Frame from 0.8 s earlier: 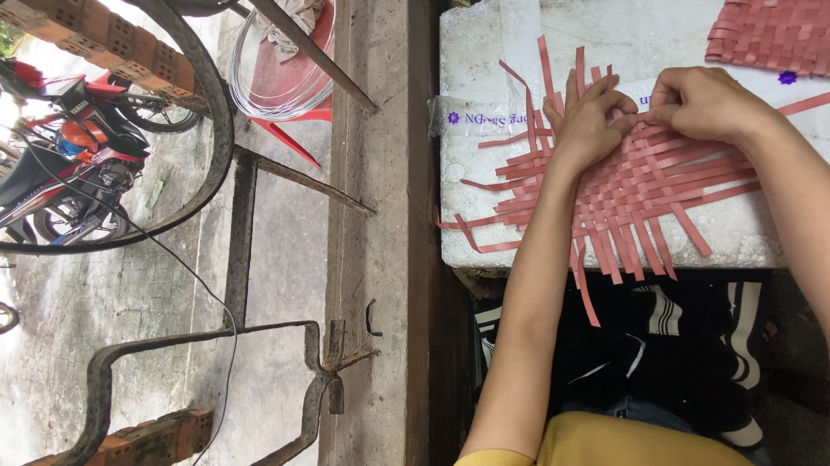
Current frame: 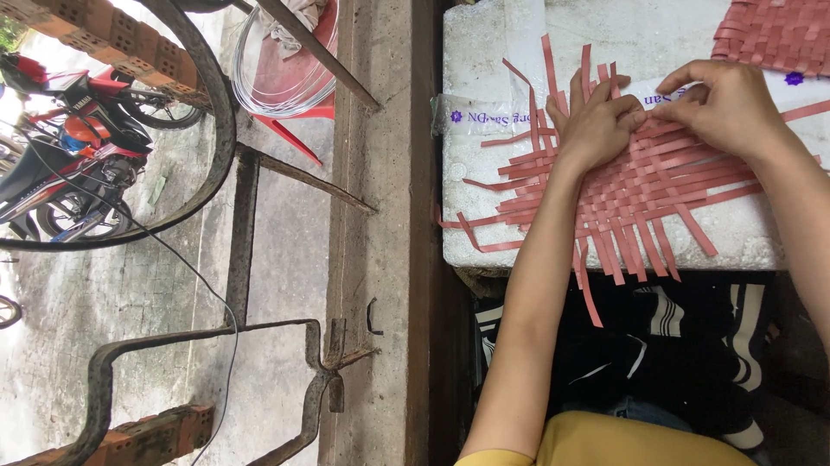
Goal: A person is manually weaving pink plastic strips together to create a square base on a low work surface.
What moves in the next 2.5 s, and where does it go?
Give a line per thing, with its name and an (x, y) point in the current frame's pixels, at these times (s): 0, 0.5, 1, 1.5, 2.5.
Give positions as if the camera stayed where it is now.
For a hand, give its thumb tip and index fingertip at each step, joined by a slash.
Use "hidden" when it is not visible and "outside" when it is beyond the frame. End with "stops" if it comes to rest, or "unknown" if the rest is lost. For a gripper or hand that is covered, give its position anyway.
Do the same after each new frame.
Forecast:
left hand: (644, 109)/(643, 117) (640, 109)/(645, 110) (643, 106)/(643, 121) (644, 106)/(646, 119) (617, 80)/(619, 36)
right hand: (653, 112)/(661, 94) (674, 120)/(691, 121) (662, 118)/(684, 114) (647, 132)/(662, 137) (646, 126)/(653, 118)

